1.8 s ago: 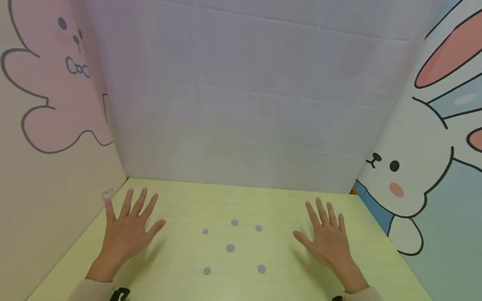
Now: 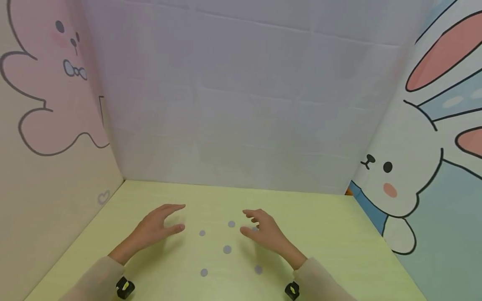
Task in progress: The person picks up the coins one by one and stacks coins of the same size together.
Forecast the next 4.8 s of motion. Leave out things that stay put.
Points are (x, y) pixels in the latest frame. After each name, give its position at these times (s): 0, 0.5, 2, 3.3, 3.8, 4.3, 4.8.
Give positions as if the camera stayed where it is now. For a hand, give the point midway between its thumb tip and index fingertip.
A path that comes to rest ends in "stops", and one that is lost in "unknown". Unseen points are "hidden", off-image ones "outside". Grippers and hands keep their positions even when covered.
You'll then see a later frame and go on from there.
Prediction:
small silver coin: (202, 233) (202, 233) (202, 233) (198, 239) (193, 244) (187, 248) (185, 252)
left hand: (183, 216) (188, 224) (196, 234) (195, 239) (190, 244) (185, 249) (182, 253)
right hand: (241, 221) (224, 229) (205, 234) (198, 239) (193, 244) (188, 249) (184, 252)

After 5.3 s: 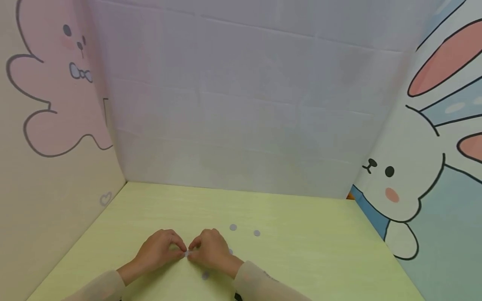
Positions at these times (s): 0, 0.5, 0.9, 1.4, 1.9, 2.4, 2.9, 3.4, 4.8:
small silver coin: (206, 275) (206, 275) (206, 275) (206, 275) (206, 275) (205, 275) (205, 275) (204, 275) (199, 256)
right hand: (187, 254) (203, 255) (207, 266) (206, 276) (204, 277) (203, 277) (204, 276) (203, 276) (199, 256)

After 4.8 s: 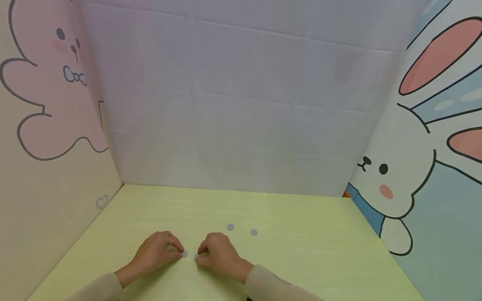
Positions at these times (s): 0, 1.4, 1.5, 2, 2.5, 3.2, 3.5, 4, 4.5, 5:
small silver coin: (197, 257) (185, 254) stops
right hand: (197, 256) (185, 254) (185, 254) (184, 253) (185, 255) (184, 254) (184, 254) (185, 254) (186, 253) (204, 239)

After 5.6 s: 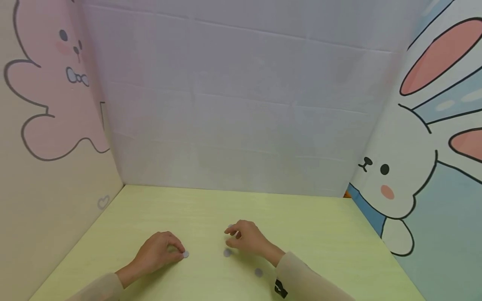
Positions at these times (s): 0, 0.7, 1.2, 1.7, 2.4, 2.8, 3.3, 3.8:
right hand: (225, 239) (230, 253) (227, 254) (225, 255) stops

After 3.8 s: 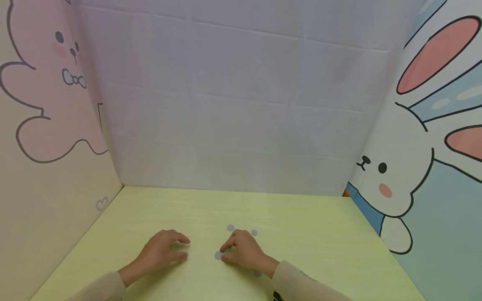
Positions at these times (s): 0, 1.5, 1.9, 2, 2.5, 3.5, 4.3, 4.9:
left hand: (188, 251) (214, 256) stops
right hand: (220, 256) (219, 256) (219, 256) (219, 255) (222, 252) (231, 229) stops

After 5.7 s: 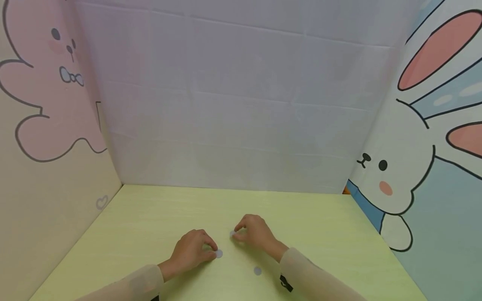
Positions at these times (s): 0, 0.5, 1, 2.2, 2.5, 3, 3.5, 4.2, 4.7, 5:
large silver coin: (233, 234) (232, 243) (229, 249) (220, 251) stops
right hand: (233, 234) (232, 244) (228, 249) (220, 253) stops

